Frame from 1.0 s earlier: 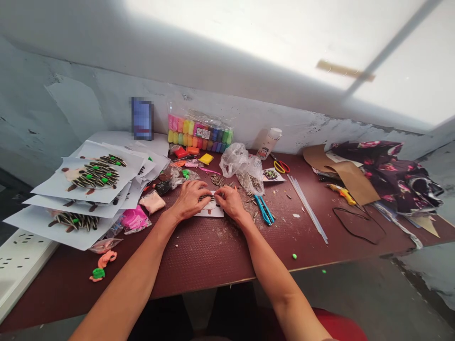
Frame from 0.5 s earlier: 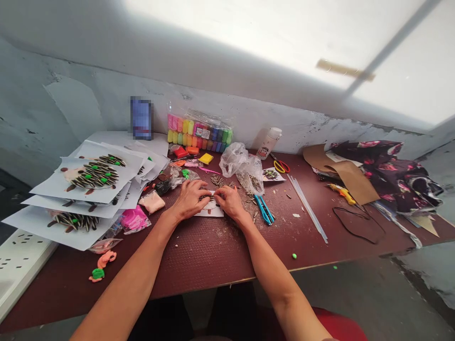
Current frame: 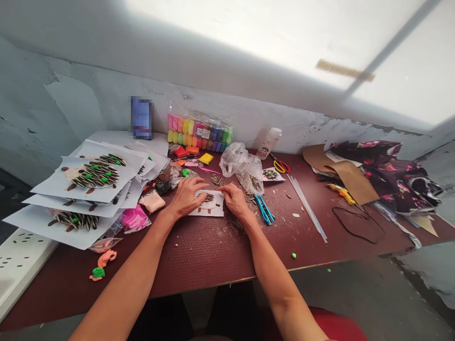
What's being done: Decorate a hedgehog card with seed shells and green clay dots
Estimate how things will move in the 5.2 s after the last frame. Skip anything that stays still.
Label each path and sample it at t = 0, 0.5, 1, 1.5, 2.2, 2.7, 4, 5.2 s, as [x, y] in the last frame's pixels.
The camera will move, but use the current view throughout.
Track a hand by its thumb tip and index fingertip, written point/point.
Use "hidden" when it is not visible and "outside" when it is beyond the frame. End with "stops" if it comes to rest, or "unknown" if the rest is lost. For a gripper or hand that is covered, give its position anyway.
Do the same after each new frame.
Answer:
striped sunflower seed shell: [220, 189] [218, 196] [216, 196] [215, 196] [215, 198] [215, 197] hidden hidden
striped sunflower seed shell: hidden hidden hidden hidden hidden hidden [223, 181] [216, 197]
left hand: [204, 192]/[209, 187] [197, 188]/[202, 188] [193, 192]/[201, 190] stops
right hand: [224, 191]/[216, 190] [220, 196]/[217, 197] [220, 197]/[215, 199] [219, 197]/[214, 198] [218, 197]/[214, 202] [221, 197]/[215, 197] [225, 183]/[223, 184] [219, 198]/[215, 198]

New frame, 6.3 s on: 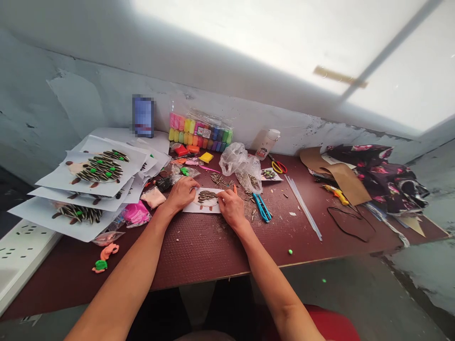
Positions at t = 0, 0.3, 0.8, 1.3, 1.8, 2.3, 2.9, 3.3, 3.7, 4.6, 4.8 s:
striped sunflower seed shell: hidden hidden hidden [218, 178] [223, 189] [220, 197] [219, 197] hidden hidden hidden hidden
right hand: [220, 197]/[215, 196] [229, 194]/[222, 193] [222, 183]/[218, 182] [219, 182]/[218, 182] [225, 191]/[221, 190] [222, 198]/[218, 199] [223, 197]/[218, 197] [230, 190]/[225, 189] [227, 183]/[222, 181] [215, 183]/[211, 184] [219, 181]/[217, 175]

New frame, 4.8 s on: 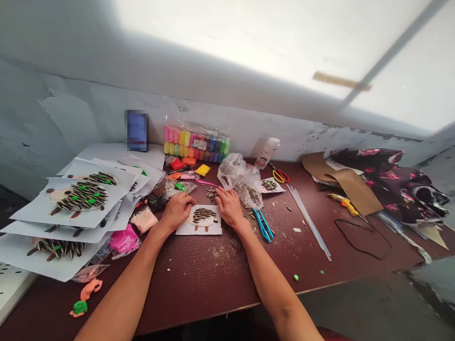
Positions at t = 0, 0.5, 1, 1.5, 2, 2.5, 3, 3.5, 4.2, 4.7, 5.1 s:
striped sunflower seed shell: hidden hidden hidden hidden hidden hidden hidden [216, 196] [223, 195] [221, 214] [221, 217]
right hand: [216, 197]/[214, 190] [213, 201]/[209, 195] [232, 205]/[225, 201] [234, 202]/[230, 197] [231, 200]/[228, 197] [224, 196]/[222, 196] [226, 194]/[222, 193] [218, 199]/[215, 194] [223, 194]/[221, 196] [223, 214]/[221, 214] [225, 217]/[220, 217]

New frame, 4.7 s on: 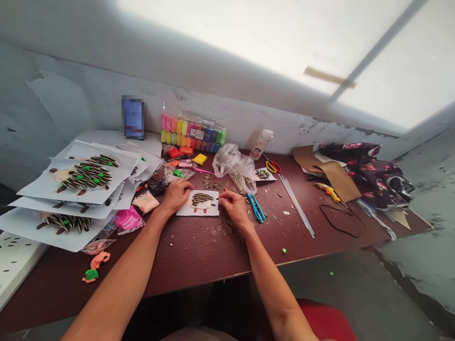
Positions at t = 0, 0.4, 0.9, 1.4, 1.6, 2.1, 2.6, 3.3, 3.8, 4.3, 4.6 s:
striped sunflower seed shell: hidden hidden hidden hidden hidden hidden hidden [216, 185] [213, 194] [205, 199] [204, 199]
right hand: [220, 198]/[218, 198] [222, 201]/[217, 201] [215, 199]/[210, 201] [214, 198]/[209, 201] [214, 199]/[210, 202] [213, 199]/[211, 204] [224, 196]/[220, 197] [217, 185]/[216, 187] [215, 195]/[212, 196] [207, 201]/[204, 203] [206, 201]/[204, 203]

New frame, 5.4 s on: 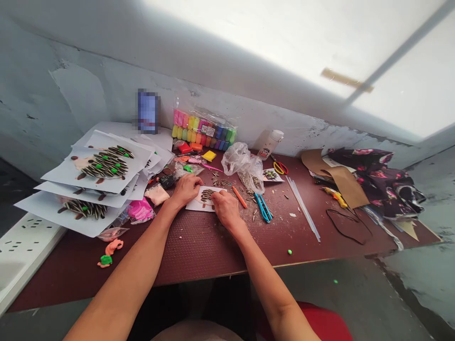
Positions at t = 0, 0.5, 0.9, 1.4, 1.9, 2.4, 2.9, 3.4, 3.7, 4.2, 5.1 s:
striped sunflower seed shell: hidden hidden hidden hidden [217, 179] [227, 176] [221, 179] [218, 179] [218, 178] [214, 188] [209, 195]
right hand: [213, 198]/[211, 200] [212, 198]/[210, 200] [226, 191]/[223, 193] [223, 184]/[219, 183] [217, 181]/[216, 181] [228, 177]/[224, 175] [223, 181]/[218, 179] [220, 182]/[216, 181] [221, 181]/[216, 179] [217, 188]/[211, 188] [210, 198]/[206, 199]

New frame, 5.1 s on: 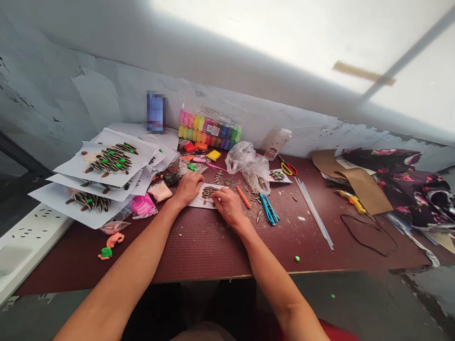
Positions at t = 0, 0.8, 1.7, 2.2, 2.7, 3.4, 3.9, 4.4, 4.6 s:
striped sunflower seed shell: hidden hidden hidden hidden [226, 177] [220, 191] [219, 193] stops
right hand: [213, 197]/[209, 198] [214, 196]/[211, 201] [215, 195]/[212, 197] [228, 182]/[225, 182] [227, 180]/[225, 180] [223, 192]/[220, 193] [221, 195]/[216, 196] stops

